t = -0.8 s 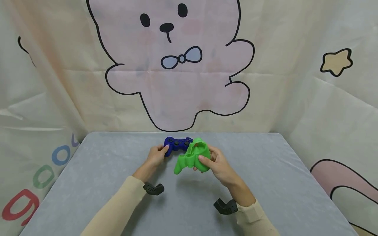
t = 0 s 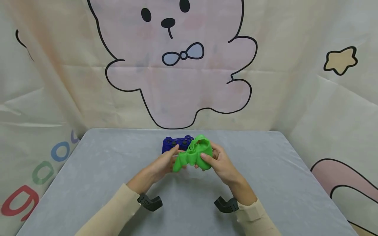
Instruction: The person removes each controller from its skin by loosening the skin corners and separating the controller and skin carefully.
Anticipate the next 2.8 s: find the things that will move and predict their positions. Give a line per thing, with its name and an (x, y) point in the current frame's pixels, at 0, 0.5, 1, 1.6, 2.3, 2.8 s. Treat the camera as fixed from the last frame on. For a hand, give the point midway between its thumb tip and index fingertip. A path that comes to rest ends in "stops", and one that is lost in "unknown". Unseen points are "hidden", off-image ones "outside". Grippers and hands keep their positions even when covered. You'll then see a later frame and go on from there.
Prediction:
green silicone controller skin: (193, 155) (188, 146) (184, 151) (181, 151) (179, 158) (179, 175)
left hand: (184, 150) (176, 143) (171, 145) (163, 143) (165, 153) (167, 170)
right hand: (199, 150) (206, 143) (201, 147) (201, 146) (201, 157) (199, 173)

